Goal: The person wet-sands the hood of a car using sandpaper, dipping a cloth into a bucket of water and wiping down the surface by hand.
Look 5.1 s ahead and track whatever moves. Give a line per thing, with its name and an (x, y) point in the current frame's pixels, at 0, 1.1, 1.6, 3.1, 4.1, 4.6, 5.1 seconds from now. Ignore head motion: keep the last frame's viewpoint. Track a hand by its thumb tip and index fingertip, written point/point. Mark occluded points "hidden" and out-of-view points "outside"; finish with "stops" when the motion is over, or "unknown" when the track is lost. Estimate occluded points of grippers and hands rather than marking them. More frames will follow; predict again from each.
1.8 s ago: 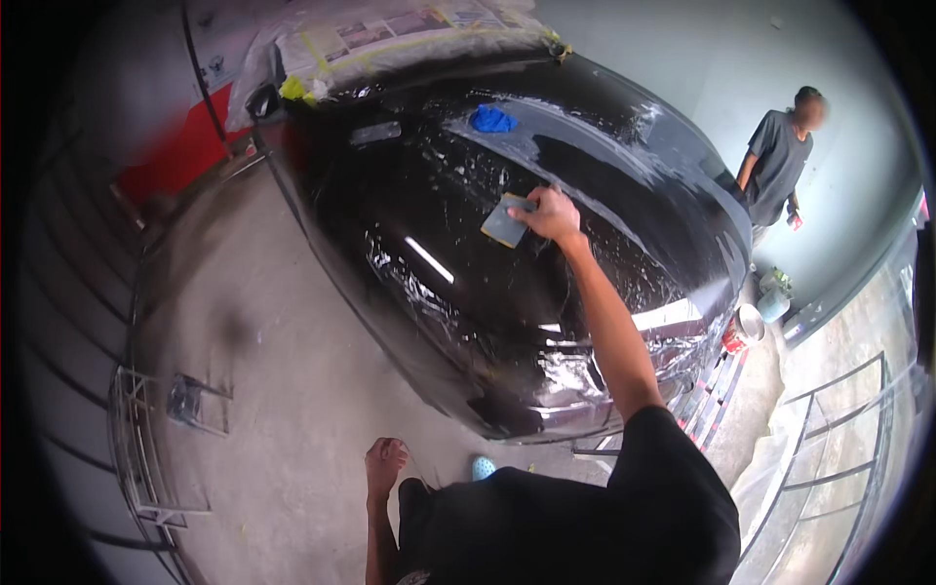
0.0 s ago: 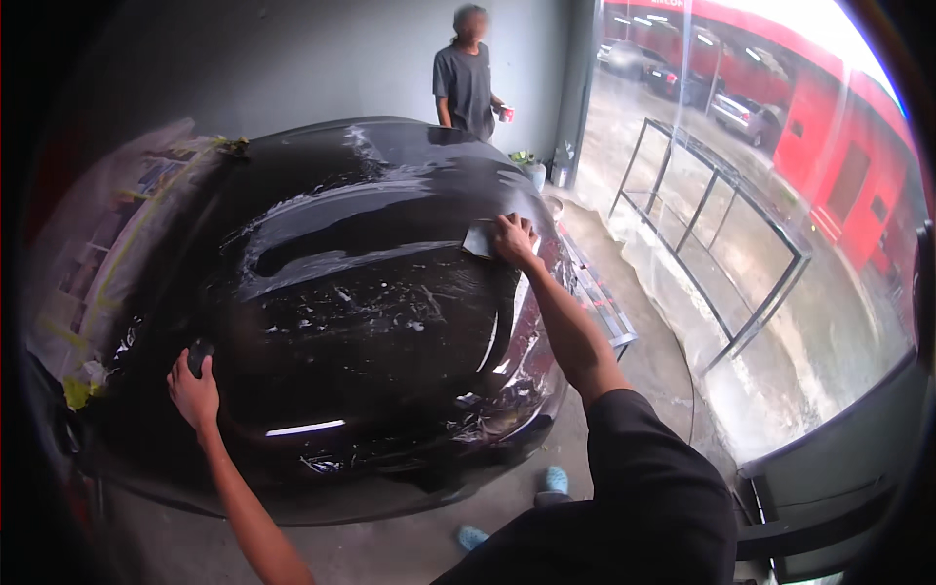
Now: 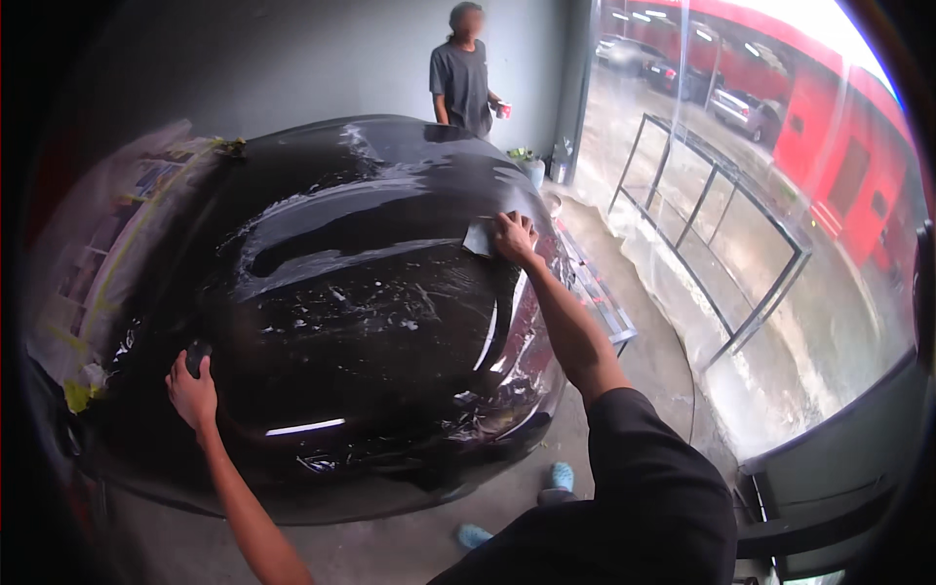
blue cloth: hidden (676, 465) (677, 395) (465, 158) (407, 161) stops
grey sandpaper sheet: (480, 238) (677, 446) (675, 378) (442, 161) hidden hidden hidden
dark sanding block: (196, 357) (374, 259) (368, 265) (409, 276) (413, 204) stops
left hand: (204, 360)/(183, 351) (368, 258)/(346, 246) (364, 262)/(338, 253) (416, 291)/(384, 291) (640, 257)/(638, 274) (631, 245)/(638, 260) (667, 228)/(670, 243)
right hand: (483, 227)/(485, 218) (677, 452)/(671, 458) (682, 386)/(675, 392) (462, 149)/(458, 162) (627, 182)/(631, 190) (568, 159)/(574, 168) (588, 148)/(596, 159)

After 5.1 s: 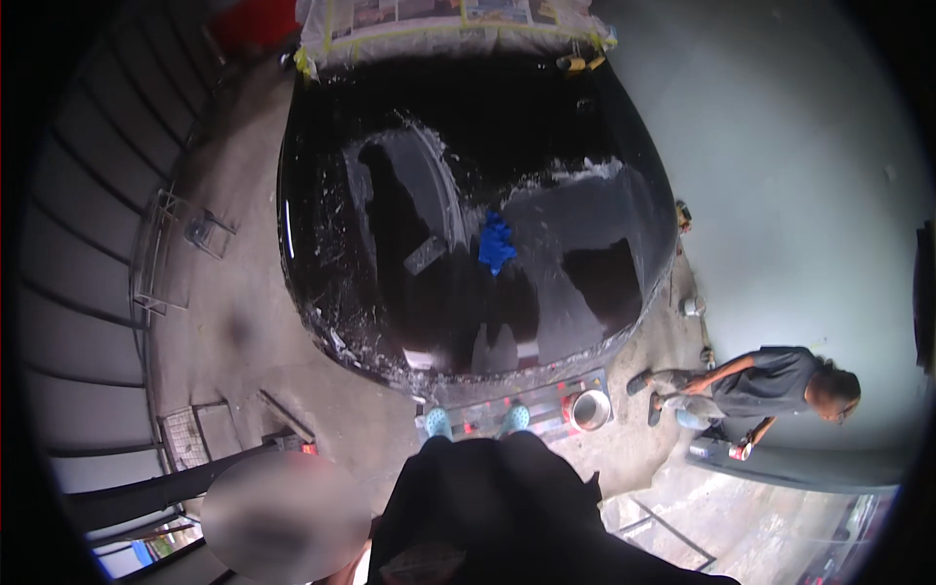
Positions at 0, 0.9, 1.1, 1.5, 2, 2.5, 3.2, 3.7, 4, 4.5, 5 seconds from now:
blue cloth: (496, 241) (496, 241) (496, 241) (496, 241) (496, 241) (496, 241) (484, 233) (472, 300) (475, 336) (460, 407) (502, 333)
grey sandpaper sheet: hidden (581, 403) (553, 370) (489, 416) (520, 408) (520, 353) (513, 198) stops
left hand: (406, 490)/(401, 490) (406, 459)/(399, 456) (432, 400)/(425, 388) (477, 415)/(470, 416) (426, 401)/(427, 408) (414, 481)/(411, 485) (451, 538)/(449, 541) (430, 526)/(425, 525) (410, 407)/(412, 414) (457, 383)/(469, 396) (446, 312)/(446, 313)
right hand: (578, 464)/(565, 471) (604, 402)/(593, 414) (572, 370)/(567, 375) (507, 401)/(507, 399) (527, 407)/(535, 402) (524, 358)/(530, 353) (471, 253)/(490, 230) (463, 303)/(477, 298) (463, 336)/(473, 333) (460, 421)/(470, 393) (496, 343)/(512, 322)

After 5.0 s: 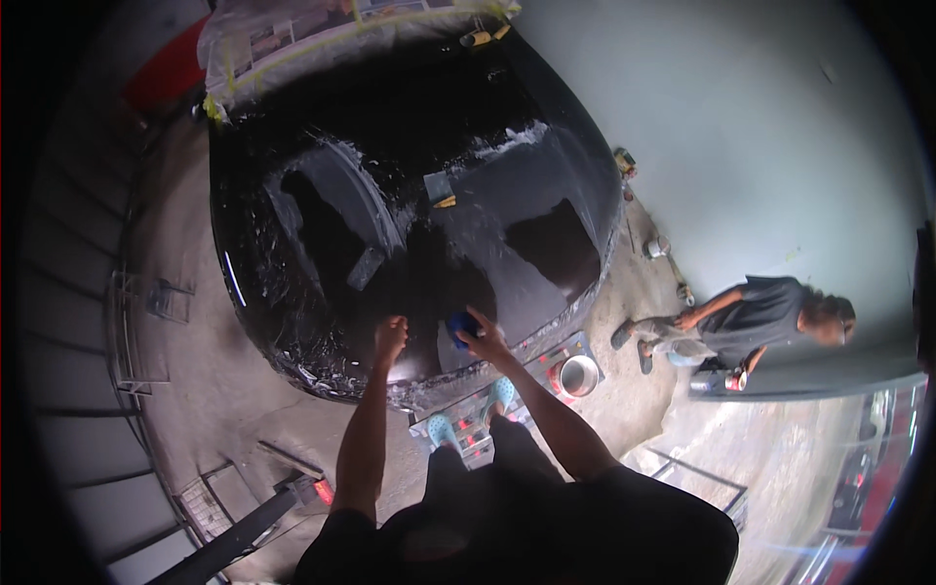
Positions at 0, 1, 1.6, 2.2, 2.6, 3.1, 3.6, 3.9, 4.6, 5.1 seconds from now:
blue cloth: (461, 326) (444, 274) stops
grey sandpaper sheet: (439, 189) (449, 193) (463, 346) (485, 360) (544, 354) (573, 360) (567, 357) (574, 354) (565, 363) (530, 378)
dark sanding block: (366, 268) (424, 370) (442, 353) (478, 371) (538, 363) hidden hidden hidden hidden (520, 393)
left hand: (403, 319)/(404, 319) (437, 381)/(413, 379) (453, 364)/(428, 332) (476, 371)/(454, 327) (531, 368)/(509, 317) (552, 377)/(527, 319) (530, 365)/(521, 323) (536, 362)/(531, 328) (532, 369)/(526, 343) (517, 380)/(507, 348)
right hand: (459, 338)/(470, 312) (442, 210)/(449, 215) (458, 355)/(460, 342) (477, 361)/(487, 349) (528, 368)/(535, 332) (547, 379)/(553, 337) (539, 390)/(550, 339) (535, 391)/(556, 341) (542, 387)/(555, 349) (520, 394)/(530, 342)

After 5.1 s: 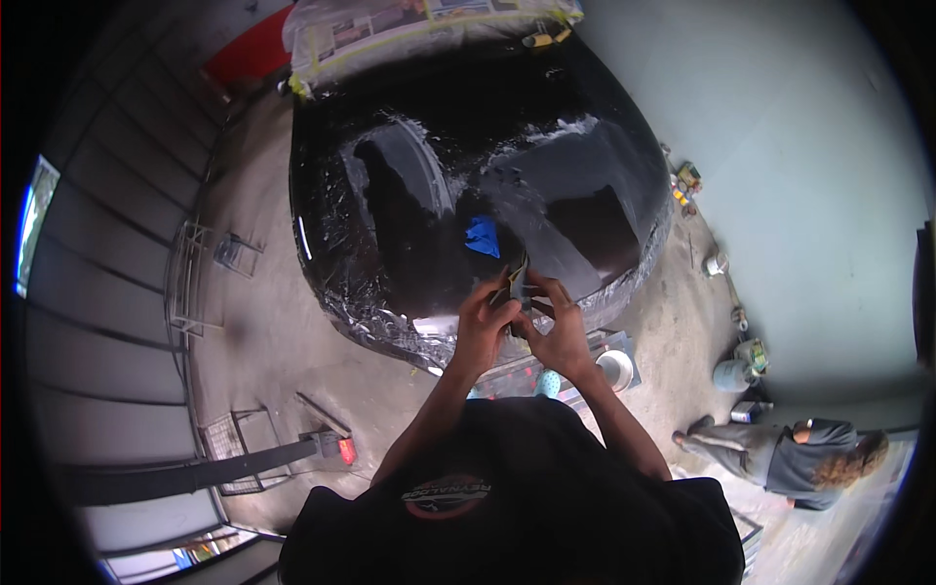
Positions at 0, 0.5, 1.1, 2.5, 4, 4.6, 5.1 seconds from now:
blue cloth: (483, 237) (483, 237) (483, 237) (483, 237) (473, 251) (594, 375) (602, 375)
grey sandpaper sheet: (513, 285) (501, 298) (484, 324) (503, 346) (433, 354) (477, 239) hidden
dark sanding block: (503, 300) (493, 309) (477, 343) (487, 360) (431, 358) (477, 239) hidden
left hand: (513, 304)/(510, 276) (501, 308)/(491, 295) (471, 323)/(473, 313) (497, 325)/(506, 332) (435, 337)/(431, 338) (490, 239)/(477, 227) (461, 220)/(444, 209)
right hand: (514, 318)/(528, 269) (503, 326)/(513, 283) (492, 331)/(501, 303) (524, 325)/(524, 317) (464, 271)/(462, 257) (605, 357)/(596, 367) (597, 371)/(602, 384)

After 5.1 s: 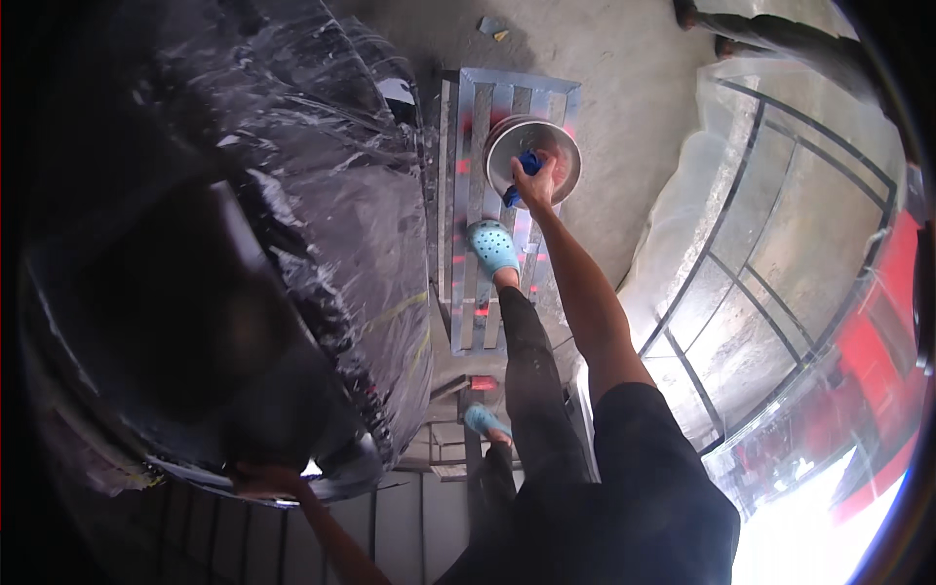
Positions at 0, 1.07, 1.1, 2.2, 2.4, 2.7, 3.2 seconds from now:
blue cloth: (525, 170) (314, 455) (309, 459) (136, 355) (136, 354) (136, 356) (140, 364)
grey sandpaper sheet: hidden (276, 443) (279, 449) (291, 487) (262, 486) (262, 482) (272, 484)
dark sanding block: hidden (279, 444) (281, 449) (292, 488) (263, 486) (263, 482) (274, 484)
left hand: (236, 463)/(230, 474) (284, 435)/(270, 449) (286, 440)/(272, 453) (274, 481)/(270, 487) stops
right hand: (512, 159)/(540, 152) (325, 447)/(319, 411) (308, 453)/(309, 427) (139, 379)/(120, 369) stops

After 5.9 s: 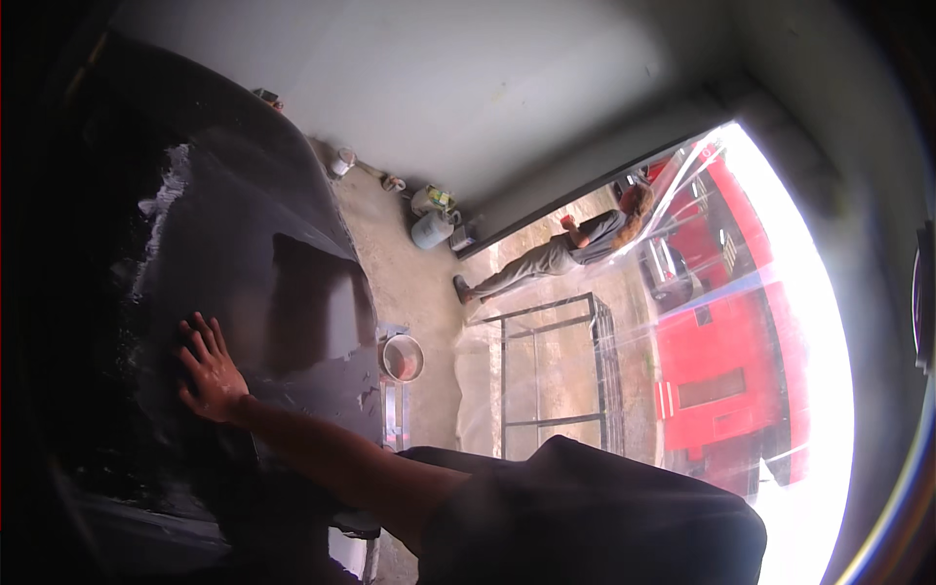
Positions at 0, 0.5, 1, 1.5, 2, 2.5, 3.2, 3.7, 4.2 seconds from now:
right hand: (185, 383)/(176, 346) (183, 387)/(175, 345) (185, 394)/(175, 351) (193, 364)/(184, 329) (192, 362)/(185, 330) (194, 359)/(186, 326) (190, 353)/(182, 323) stops

